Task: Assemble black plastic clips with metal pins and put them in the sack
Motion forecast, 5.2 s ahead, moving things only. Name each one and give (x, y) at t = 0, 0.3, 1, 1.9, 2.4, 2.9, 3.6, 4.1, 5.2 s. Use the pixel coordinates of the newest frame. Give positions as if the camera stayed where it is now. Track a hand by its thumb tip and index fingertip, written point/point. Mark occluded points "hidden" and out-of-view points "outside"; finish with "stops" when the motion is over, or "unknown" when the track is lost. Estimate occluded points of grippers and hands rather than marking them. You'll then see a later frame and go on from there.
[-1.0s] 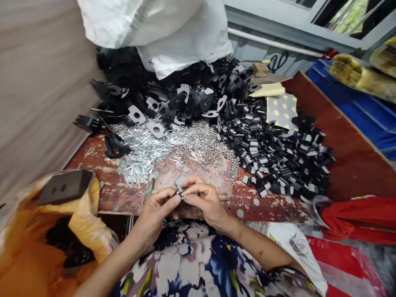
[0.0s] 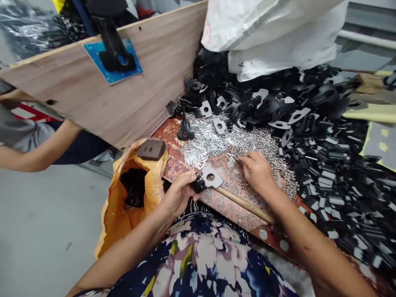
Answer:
small hammer with green head and wooden handle: (234, 199) hidden hidden (225, 195) (214, 200) (233, 199) stops
black plastic clip with oval hole: (206, 179) (207, 176) (205, 178) (187, 192) (183, 197) hidden hidden hidden hidden
black plastic clip with oval hole: hidden hidden hidden hidden hidden hidden (216, 184) (229, 193) (232, 183)
left hand: (198, 177)/(200, 180) (204, 172)/(203, 180) (202, 184)/(198, 186) (183, 185)/(183, 197) (185, 185)/(183, 198) (134, 186)/(132, 184) (216, 169)/(217, 171) (223, 188)/(222, 186) (235, 189)/(232, 192)
right hand: (244, 161)/(237, 163) (220, 184)/(211, 185) (201, 195)/(196, 200) (245, 214)/(237, 198) (233, 214)/(222, 198) (225, 170)/(223, 169) (233, 185)/(221, 186) (329, 166)/(320, 158) (239, 189)/(229, 182)

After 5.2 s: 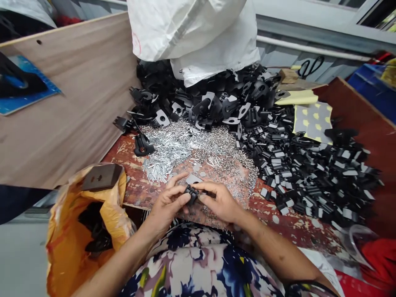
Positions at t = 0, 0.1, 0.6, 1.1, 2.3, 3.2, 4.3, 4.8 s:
small hammer with green head and wooden handle: (204, 202) (204, 202) (204, 202) (204, 202) hidden hidden (188, 204) (195, 199)
black plastic clip with oval hole: (192, 189) (190, 185) (189, 182) (183, 188) (168, 185) (158, 201) (152, 213) hidden
left hand: (193, 195)/(193, 199) (189, 193)/(190, 194) (193, 190)/(186, 201) (184, 194)/(176, 204) (164, 185)/(166, 191) (163, 213)/(153, 200) (147, 206)/(151, 219) unknown
right hand: (200, 193)/(189, 189) (208, 172)/(200, 173) (198, 190)/(195, 196) (197, 168)/(190, 170) (167, 200)/(164, 203) (161, 210)/(166, 212) (204, 217)/(188, 203) (197, 206)/(194, 201)

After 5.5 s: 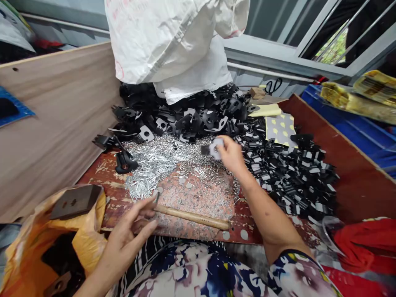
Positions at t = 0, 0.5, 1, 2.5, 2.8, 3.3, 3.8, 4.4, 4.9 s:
black plastic clip with oval hole: (213, 148) (164, 201) (165, 208) (192, 210) (187, 205) (166, 205) (157, 203) (153, 203) (153, 207)
left hand: (155, 220)/(155, 198) (161, 201)/(161, 213) (160, 213)/(160, 220) (192, 217)/(188, 223) (191, 214)/(181, 227) (159, 212)/(155, 222) (151, 202)/(155, 210) (148, 206)/(156, 212) (146, 206)/(155, 209)
right hand: (218, 147)/(214, 140) (224, 154)/(215, 151) (216, 206)/(206, 208) (234, 184)/(232, 185) (193, 214)/(190, 215) (191, 182)/(188, 185) (163, 206)/(156, 206) (157, 205)/(156, 210) (159, 211)/(155, 214)

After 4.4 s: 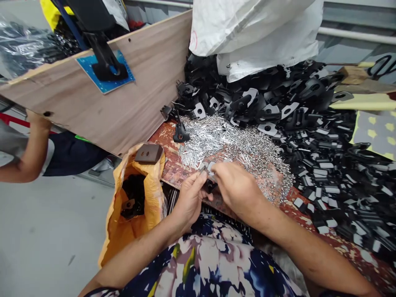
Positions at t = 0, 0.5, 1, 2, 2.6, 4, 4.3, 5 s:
small hammer with green head and wooden handle: hidden hidden hidden (221, 191) (211, 197) (217, 179) stops
black plastic clip with oval hole: (209, 173) (208, 176) (208, 175) (183, 202) (184, 192) hidden hidden hidden
black plastic clip with oval hole: hidden hidden hidden hidden hidden (322, 96) (226, 186) (222, 182)
left hand: (209, 174)/(210, 181) (207, 173)/(210, 179) (206, 173)/(209, 180) (179, 189)/(185, 190) (183, 185)/(183, 197) (184, 191)/(182, 188) (228, 183)/(225, 171) (217, 181)/(216, 182)
right hand: (217, 176)/(213, 179) (216, 182)/(213, 183) (217, 181)/(215, 184) (230, 196)/(236, 199) (234, 210)/(221, 192) (304, 105)/(303, 111) unknown

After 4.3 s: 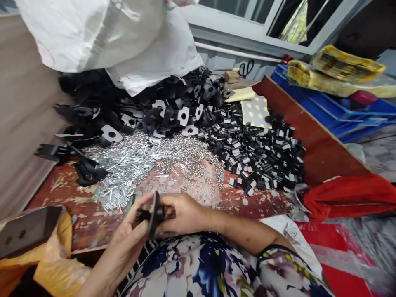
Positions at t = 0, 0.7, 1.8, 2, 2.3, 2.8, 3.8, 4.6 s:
black plastic clip with oval hole: (152, 215) (152, 210) (178, 204) (177, 205) (175, 211) (172, 212) (166, 205) (147, 201)
small black plastic clip lever: hidden (228, 175) (180, 209) (179, 212) (177, 217) (173, 218) hidden hidden
left hand: (146, 215)/(152, 195) (141, 214)/(148, 212) (179, 212)/(181, 215) (178, 212)/(180, 216) (177, 216)/(177, 225) (172, 216)/(176, 221) (170, 213)/(162, 226) (148, 206)/(146, 221)

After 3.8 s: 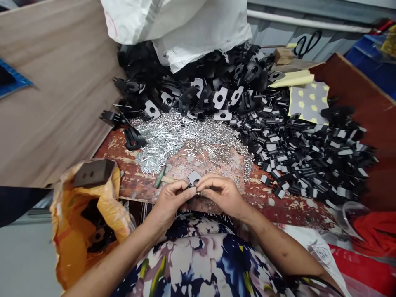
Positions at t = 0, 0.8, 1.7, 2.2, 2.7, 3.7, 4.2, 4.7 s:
small hammer with green head and wooden handle: (170, 181) hidden hidden hidden (172, 183) (179, 196) (197, 189) (197, 189)
black plastic clip with oval hole: (194, 181) (178, 173) (176, 174) (176, 173) (150, 205) (142, 205) hidden hidden
left hand: (197, 188)/(188, 198) (179, 177)/(175, 189) (169, 173)/(173, 181) (170, 176)/(169, 185) (143, 205)/(140, 195) (140, 197)/(144, 209) unknown
right hand: (202, 185)/(199, 186) (188, 181)/(178, 181) (184, 184)/(168, 187) (167, 193)/(168, 200) (175, 195)/(170, 191) (190, 204)/(174, 191) (202, 167)/(199, 168) (232, 116)/(226, 114)

